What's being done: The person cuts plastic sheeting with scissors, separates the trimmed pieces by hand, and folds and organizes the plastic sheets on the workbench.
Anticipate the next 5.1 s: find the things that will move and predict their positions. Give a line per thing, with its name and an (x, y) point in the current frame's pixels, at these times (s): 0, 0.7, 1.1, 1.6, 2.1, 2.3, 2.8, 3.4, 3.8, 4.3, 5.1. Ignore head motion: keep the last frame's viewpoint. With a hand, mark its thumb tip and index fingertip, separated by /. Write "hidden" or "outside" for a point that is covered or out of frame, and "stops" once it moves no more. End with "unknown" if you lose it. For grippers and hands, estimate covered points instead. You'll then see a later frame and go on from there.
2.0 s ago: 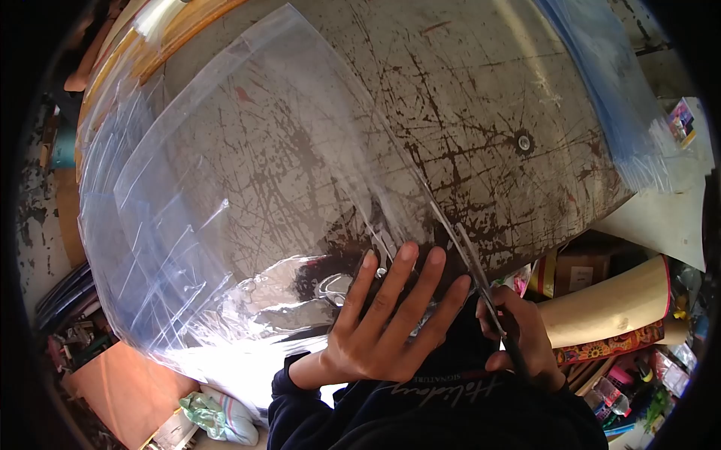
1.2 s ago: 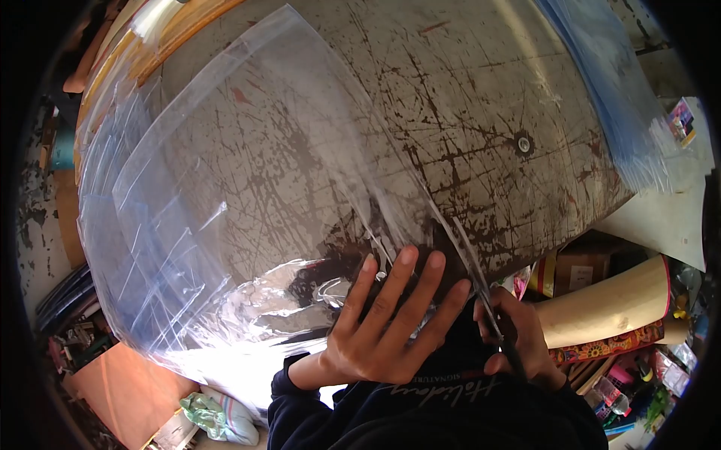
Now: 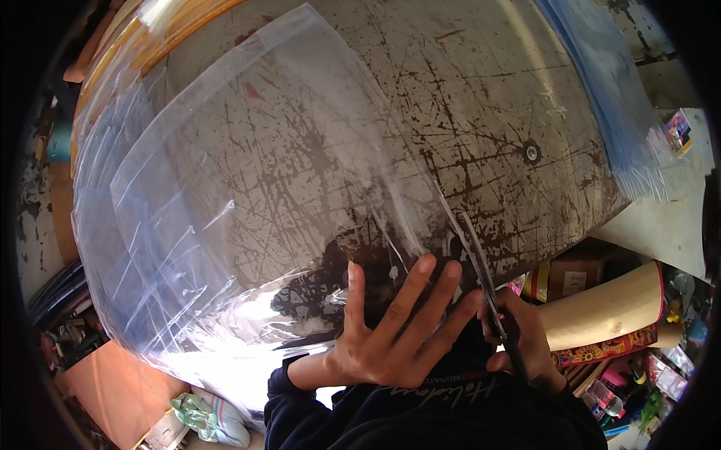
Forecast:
clear plastic sheet: hidden (293, 196) (294, 196) (295, 194) (298, 195) (298, 195) (302, 195) (306, 196) (308, 196) stops

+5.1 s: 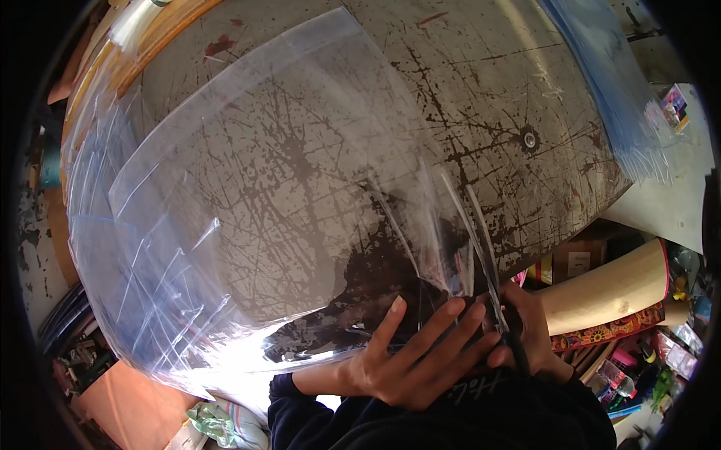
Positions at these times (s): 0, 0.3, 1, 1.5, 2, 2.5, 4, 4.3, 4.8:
black-handled scissors: (495, 292) (493, 292) (511, 289) (509, 297) (504, 293) (505, 292) (570, 130) stops
clear plastic sheet: (302, 204) (302, 203) (314, 204) (316, 208) (315, 207) (317, 208) (293, 194) (293, 199) (288, 206)
left hand: (475, 350)/(484, 339) (475, 345)/(484, 336) (479, 369)/(494, 351) (481, 369)/(496, 353) (482, 370)/(492, 351) (482, 368)/(501, 353) (445, 372)/(460, 340) (449, 380)/(464, 346) (468, 376)/(470, 318)
right hand: (479, 372)/(480, 296) (472, 368)/(479, 304) (505, 366)/(492, 298) (495, 380)/(491, 304) (479, 383)/(487, 309) (487, 371)/(486, 302) (501, 291)/(488, 274) (493, 279)/(484, 262) (488, 280)/(482, 261)

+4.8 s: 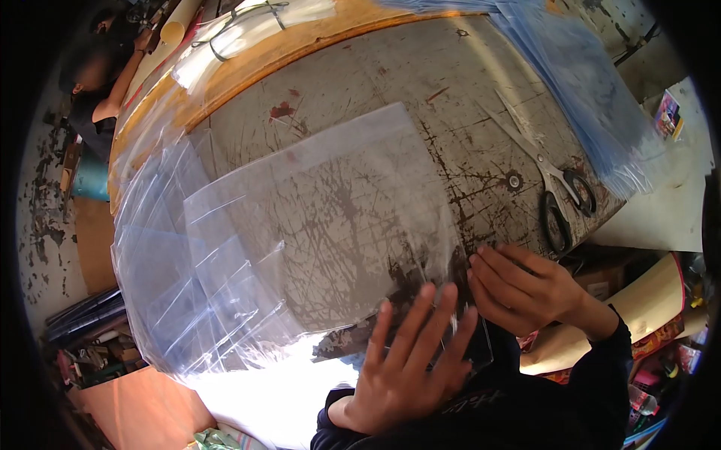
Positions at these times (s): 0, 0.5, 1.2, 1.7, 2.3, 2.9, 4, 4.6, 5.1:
clear plastic sheet: (338, 236) (334, 229) (336, 228) (336, 229) (337, 232) (336, 230) (334, 230) (589, 88) (584, 84)
left hand: (477, 373)/(475, 321) (474, 310)/(450, 263) (474, 310)/(457, 260) (478, 311)/(459, 261) (478, 311)/(462, 265) (475, 310)/(465, 262) (485, 311)/(444, 262) (318, 326)/(250, 296) (211, 311)/(181, 298)
right hand: (488, 292)/(483, 276) (481, 283)/(480, 278) (468, 32)/(485, 26) (483, 253)/(471, 238) (484, 250)/(478, 237) (472, 118)/(479, 106) (469, 277)/(448, 214) unknown

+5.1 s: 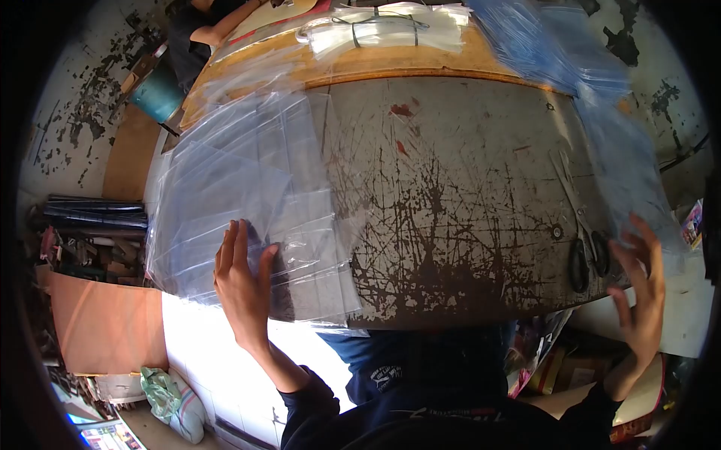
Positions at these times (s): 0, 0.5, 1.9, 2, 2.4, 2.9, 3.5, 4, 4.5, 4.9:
clear plastic sheet: (259, 208) (444, 198) (459, 163) (458, 163) (440, 159) (411, 171) (453, 181) (473, 186) (468, 179) (419, 207)
left hand: (264, 248)/(239, 224) (469, 319)/(480, 296) (493, 304)/(472, 275) (496, 307)/(486, 267) (496, 310)/(479, 273) (451, 324)/(429, 284) (411, 306)/(398, 293) (445, 312)/(470, 298) (415, 299)/(417, 277) (301, 330)/(256, 310)
right hand: (605, 290)/(616, 247) (544, 262)/(546, 235) (497, 281)/(488, 268) (497, 281)/(488, 271) (497, 279)/(488, 272) (499, 268)/(488, 257) (513, 266)/(500, 248) (505, 263)/(500, 248) (507, 263)/(505, 248) (530, 308)/(557, 275)

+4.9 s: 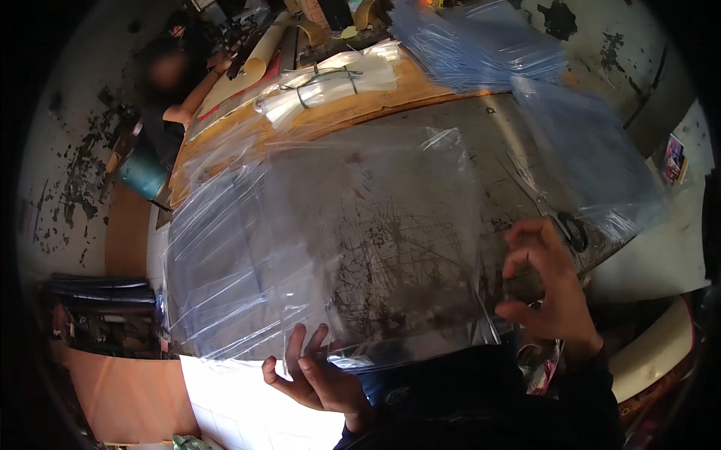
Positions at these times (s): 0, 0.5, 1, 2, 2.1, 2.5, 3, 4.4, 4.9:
clear plastic sheet: (377, 242) (385, 252) (597, 163) (573, 154) stops
clear plastic sheet: hidden hidden hidden hidden hidden (242, 274) (246, 273) (325, 231) (320, 238)
left hand: (297, 361)/(261, 352) (230, 362)/(208, 346) (275, 346)/(262, 324) (329, 304)/(302, 269) (329, 303)/(305, 269) (315, 302)/(269, 271) (282, 293)/(272, 284) (466, 334)/(451, 314) (415, 308)/(384, 283)
right hand: (494, 304)/(510, 267) (479, 218)/(477, 222) (667, 214)/(651, 206) (643, 254)/(643, 231) (608, 267)/(603, 252) (508, 262)/(491, 257) (507, 259)/(490, 253) (496, 258)/(494, 243) (498, 257)/(495, 242)

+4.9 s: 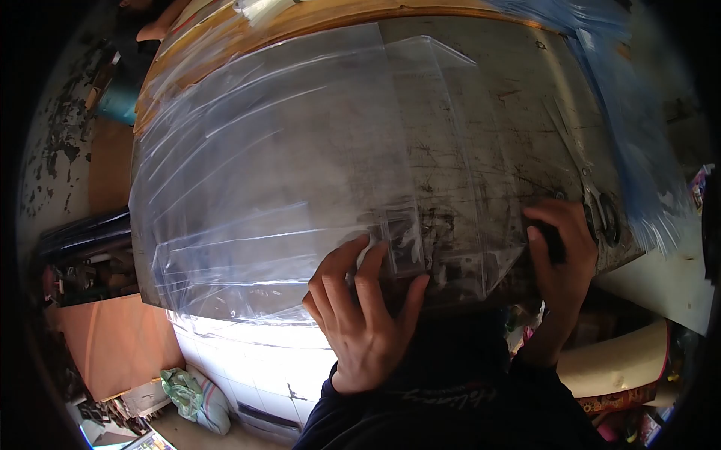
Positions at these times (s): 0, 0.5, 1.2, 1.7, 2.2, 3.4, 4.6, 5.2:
clear plastic sheet: (293, 169) (280, 168) (363, 168) (408, 189) (411, 196) (401, 214) (400, 215) (421, 276)
clear plastic sheet: (417, 174) (417, 174) (434, 196) (443, 203) (443, 203) (428, 175) stops
left hand: (415, 276)/(378, 244) (396, 263)/(381, 248) (436, 302)/(443, 294) (391, 289)/(385, 280) (350, 281)/(332, 263) (293, 270)/(271, 260) (302, 292)/(294, 297) (232, 278)/(229, 252)
right hand: (531, 231)/(534, 213) (533, 230)/(535, 215) (509, 290)/(553, 229) (529, 263)/(521, 248) (555, 206)/(532, 213) (549, 213)/(542, 212) (551, 177)/(546, 191) (584, 329)/(583, 275)

